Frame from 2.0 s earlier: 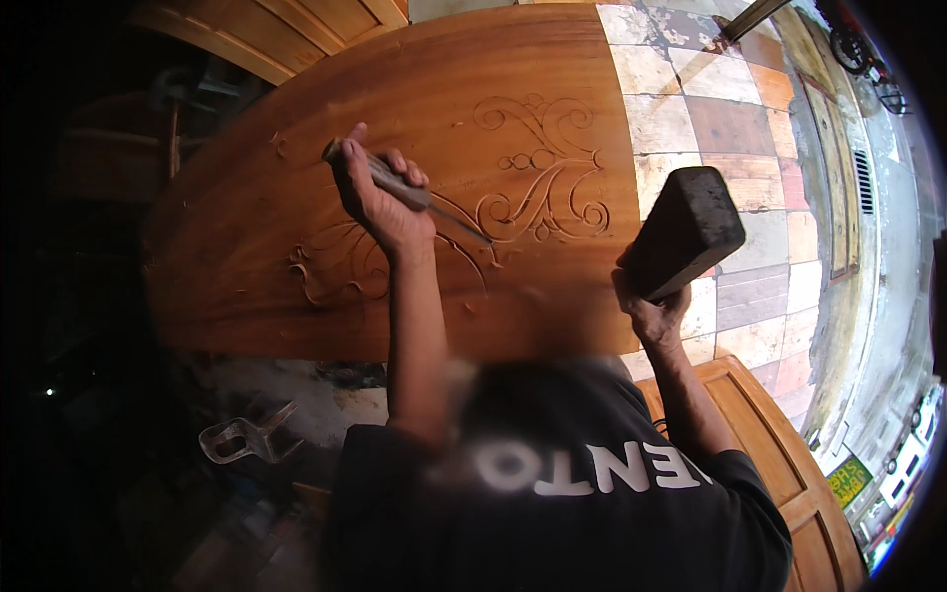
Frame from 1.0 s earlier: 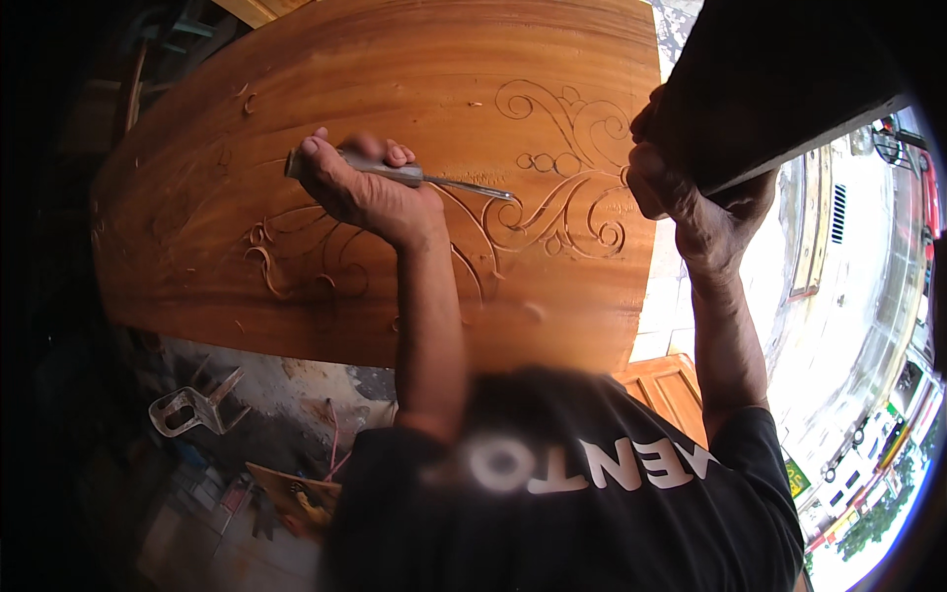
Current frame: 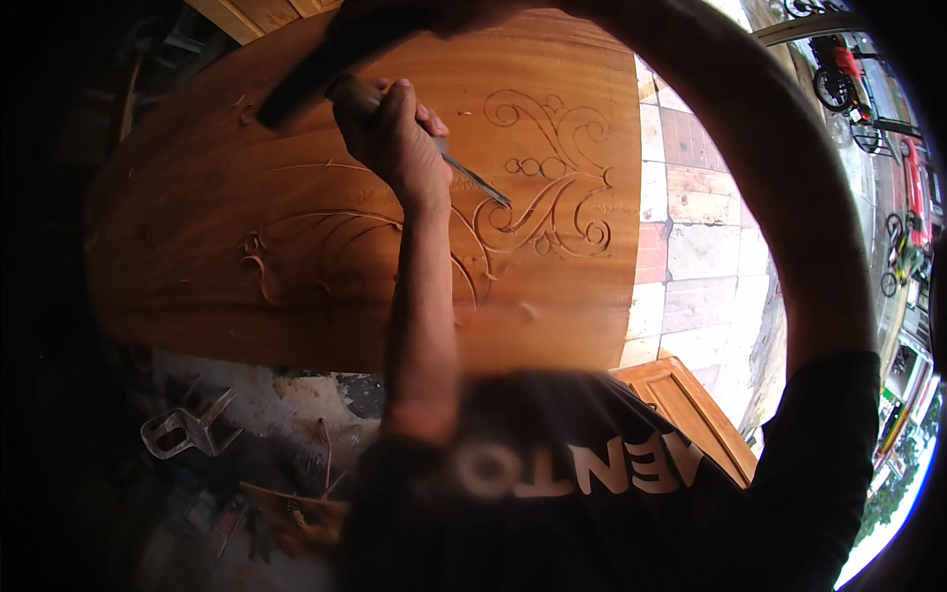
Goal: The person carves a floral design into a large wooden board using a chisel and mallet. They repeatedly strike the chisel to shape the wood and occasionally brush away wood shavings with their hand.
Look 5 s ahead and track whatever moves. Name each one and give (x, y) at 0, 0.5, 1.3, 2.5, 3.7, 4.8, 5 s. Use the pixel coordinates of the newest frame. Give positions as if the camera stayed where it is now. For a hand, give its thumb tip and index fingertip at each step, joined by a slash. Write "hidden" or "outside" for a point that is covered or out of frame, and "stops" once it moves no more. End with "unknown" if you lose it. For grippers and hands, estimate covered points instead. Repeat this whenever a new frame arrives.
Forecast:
carving chisel: (422, 145) (445, 120) (500, 108) (562, 129) (608, 192) (601, 242) (597, 254)
dark wooden block mallet: (337, 59) hidden hidden (730, 105) (736, 185) (715, 282) (732, 356)
left hand: (405, 83)/(386, 90) (455, 57)/(437, 57) (529, 55)/(518, 47) (618, 105)/(615, 93) (664, 184)/(658, 165) (660, 263)/(658, 245) (657, 286)/(655, 267)
right hand: (453, 4)/(363, 13) outside outside (694, 79)/(733, 25) (713, 231)/(760, 191) (677, 307)/(724, 283) (674, 333)/(713, 326)

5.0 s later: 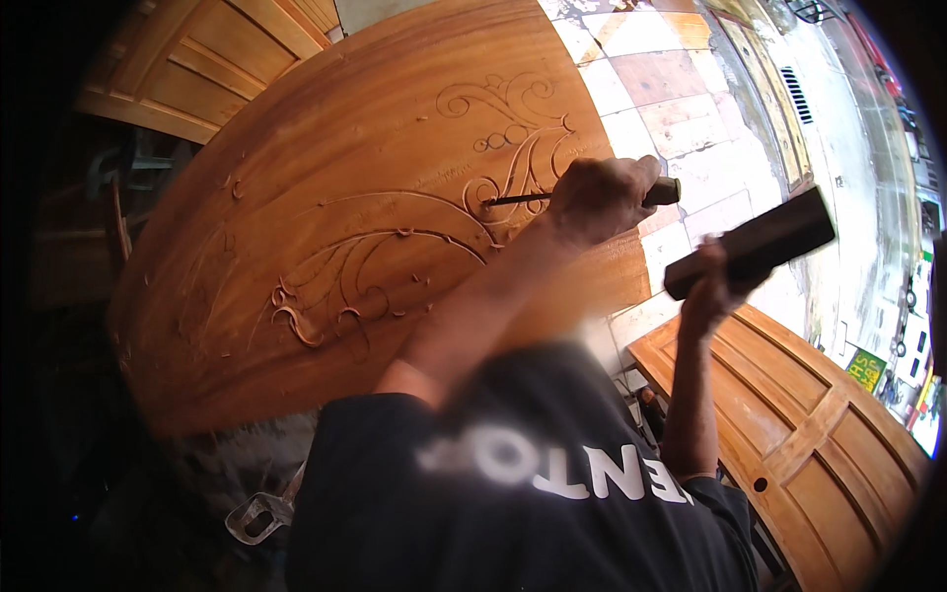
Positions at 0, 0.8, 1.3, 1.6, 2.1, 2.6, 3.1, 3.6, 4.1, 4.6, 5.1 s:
carving chisel: (584, 194) (596, 253) (582, 227) (580, 229) (575, 236) (585, 189) (584, 162) (570, 141) (554, 118) (516, 104) (496, 103)
dark wooden block mallet: (755, 244) (706, 315) (712, 314) (734, 322) (681, 314) (740, 222) (691, 159) (738, 147) (695, 86) (636, 28) (636, 18)
left hand: (651, 202)/(640, 184) (670, 292)/(643, 283) (659, 269)/(636, 244) (658, 266)/(628, 249) (640, 259)/(616, 262) (669, 194)/(639, 184) (664, 154)/(658, 175) (639, 116)/(639, 132) (602, 74)/(602, 82) (558, 44)/(554, 57) (526, 32)/(523, 45)
right hand: (692, 245)/(724, 222) (663, 324)/(707, 313) (663, 329)/(709, 317) (678, 332)/(721, 322) (664, 295)/(686, 274) (678, 245)/(725, 221) (667, 201)/(706, 158) (704, 154)/(733, 135) (663, 96)/(684, 61) (628, 56)/(624, 0) outside

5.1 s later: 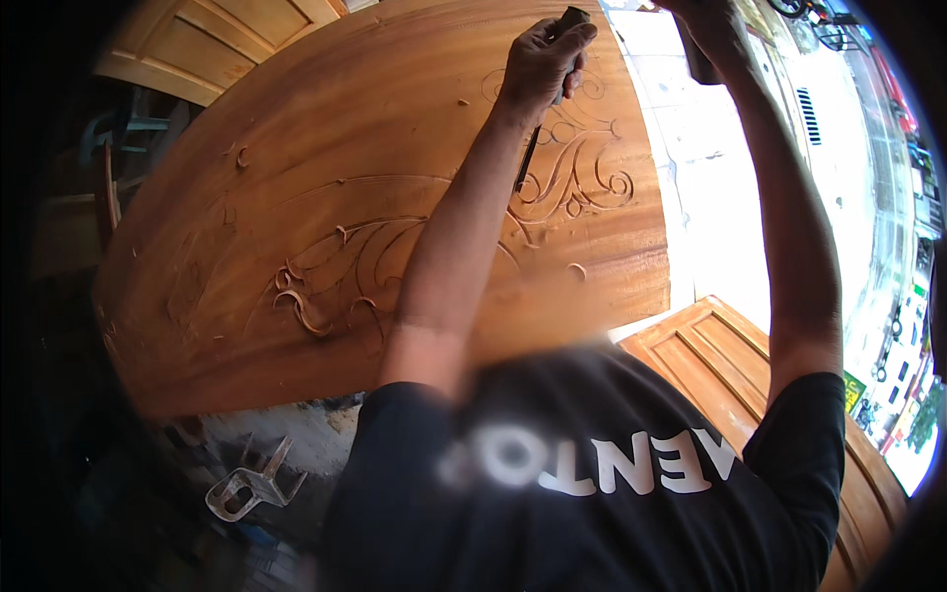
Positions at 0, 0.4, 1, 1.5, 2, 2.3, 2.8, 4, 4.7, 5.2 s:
carving chisel: (546, 98) (512, 93) (467, 113) (442, 138) (427, 192) (446, 279) (611, 230) (594, 125) (610, 129) (614, 149)
dark wooden block mallet: (695, 37) (641, 16) hidden hidden (327, 146) (560, 90) (747, 242) (790, 106) (752, 87) (718, 108)
left hand: (591, 31)/(581, 42) (529, 15)/(528, 31) (445, 31)/(446, 45) (396, 73)/(389, 81) (344, 166)/(350, 169) (389, 238)/(388, 222) (688, 223)/(676, 192) (667, 79)/(629, 67) (688, 91)/(653, 74) (698, 132)/(667, 113)
right hand: (653, 5)/outside outside outside outside (396, 93)/(306, 115) (576, 157)/(579, 83) (721, 257)/(747, 232) (763, 130)/(791, 104) (716, 112)/(743, 80) (700, 157)/(727, 121)

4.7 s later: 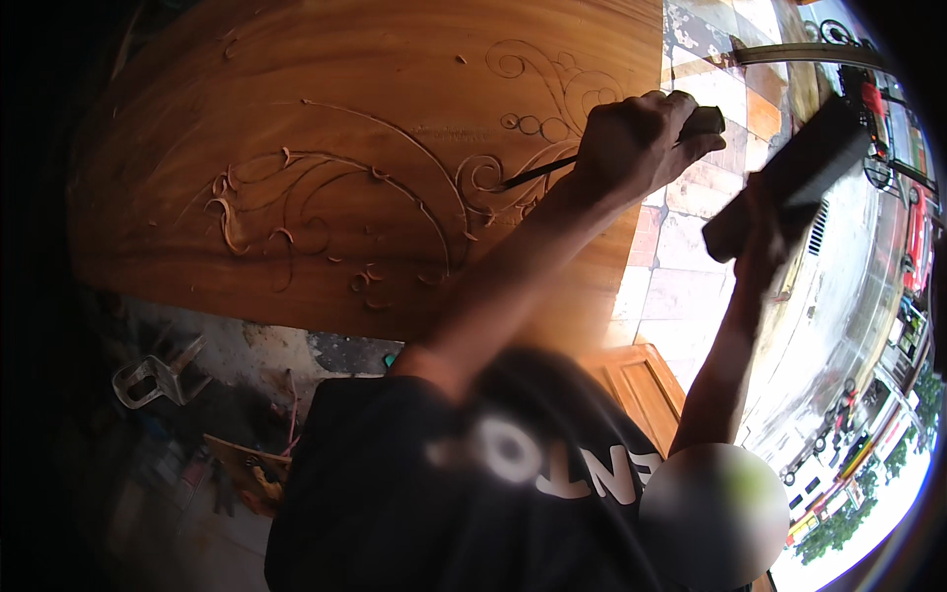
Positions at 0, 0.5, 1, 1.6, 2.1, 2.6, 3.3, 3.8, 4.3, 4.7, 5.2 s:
carving chisel: (614, 148) (609, 170) (603, 228) (417, 264) (422, 286) (592, 327) (677, 205) (678, 188) (676, 187) (663, 199) (658, 196)
dark wooden block mallet: (789, 178) (741, 180) (714, 284) (669, 358) (729, 359) (694, 384) (681, 388) (717, 376) (737, 272) (770, 342) (718, 304)
left hand: (719, 147)/(690, 113) (709, 193)/(685, 159) (674, 284)/(672, 251) (531, 304)/(538, 247) (537, 283)/(528, 208) (625, 352)/(646, 324) (729, 276)/(729, 229) (740, 253)/(738, 207) (731, 244)/(733, 209) (710, 243)/(717, 224) (703, 232)/(704, 223)
right hand: (738, 183)/(783, 167) (699, 218)/(745, 197) (671, 274)/(724, 269) (638, 357)/(670, 355) (704, 375)/(720, 350) (642, 387)/(648, 377) (632, 391)/(650, 381) (676, 378)/(685, 369) (683, 284)/(732, 268) (716, 312)/(731, 302) (678, 304)/(705, 291)

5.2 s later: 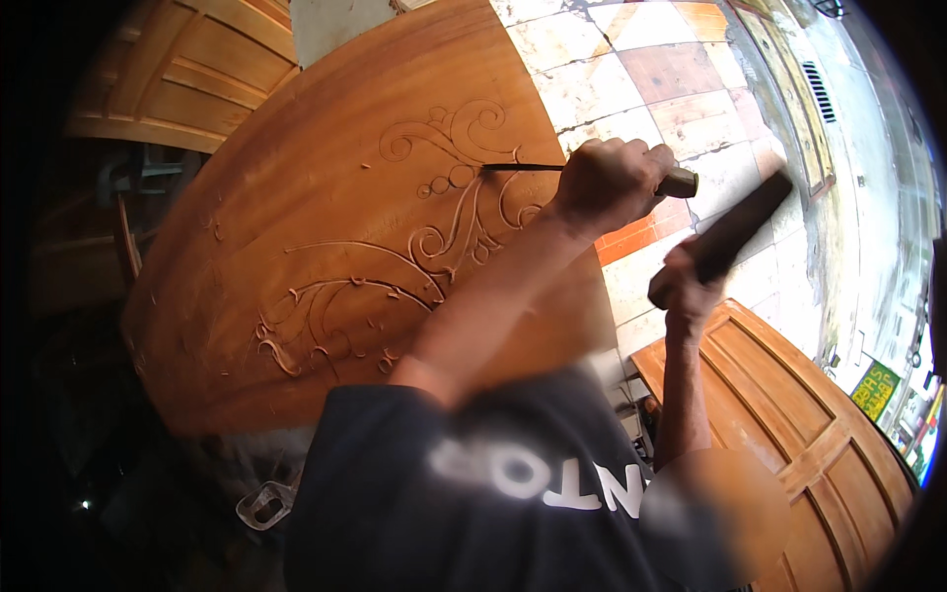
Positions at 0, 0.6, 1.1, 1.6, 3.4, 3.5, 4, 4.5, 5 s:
carving chisel: (592, 172) (587, 182) (586, 186) (579, 194) (549, 209) (551, 209) (543, 202) (533, 201) (540, 197)
dark wooden block mallet: (725, 237) (758, 261) (754, 310) (694, 247) (703, 411) (694, 395) (643, 285) (694, 359) (686, 401)
left hand: (657, 177)/(650, 169) (656, 191)/(648, 187) (654, 204)/(644, 198) (645, 218)/(636, 204) (638, 257)/(605, 239) (637, 256)/(604, 237) (623, 259)/(594, 236) (623, 255)/(588, 232) (622, 248)/(596, 228)
right hand: (683, 259)/(707, 230) (697, 278)/(720, 257) (670, 288)/(704, 264) (640, 290)/(699, 263) (644, 363)/(667, 349) (622, 347)/(658, 332) (589, 329)/(638, 313) (612, 353)/(641, 342) (619, 345)/(650, 332)

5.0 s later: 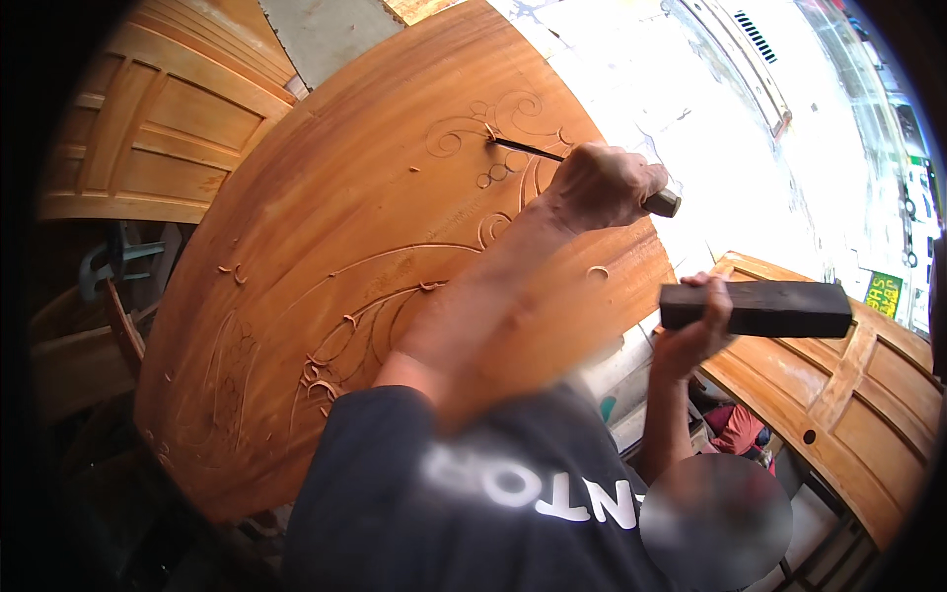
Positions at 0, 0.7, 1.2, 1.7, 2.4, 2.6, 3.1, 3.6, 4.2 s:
carving chisel: (589, 169) (575, 159) (575, 159) (569, 148) (565, 133) (558, 130) (556, 120) (520, 75) (425, 325)
dark wooden block mallet: (758, 308) (763, 266) (730, 271) (665, 202) (667, 173) (720, 175) (652, 154) (665, 167) (679, 174)
left hand: (669, 197)/(644, 185) (664, 183)/(633, 175) (654, 177)/(635, 170) (646, 165)/(631, 161) (640, 135)/(624, 134) (632, 130)/(620, 128) (628, 113)/(612, 115) (590, 35)/(570, 41) (456, 312)/(411, 282)
right hand: (690, 280)/(708, 263) (687, 278)/(704, 260) (666, 268)/(691, 244) (639, 245)/(673, 213) (655, 219)/(675, 185) (669, 202)/(684, 182) (643, 186)/(654, 171) (636, 212)/(646, 188) (644, 207)/(645, 199)

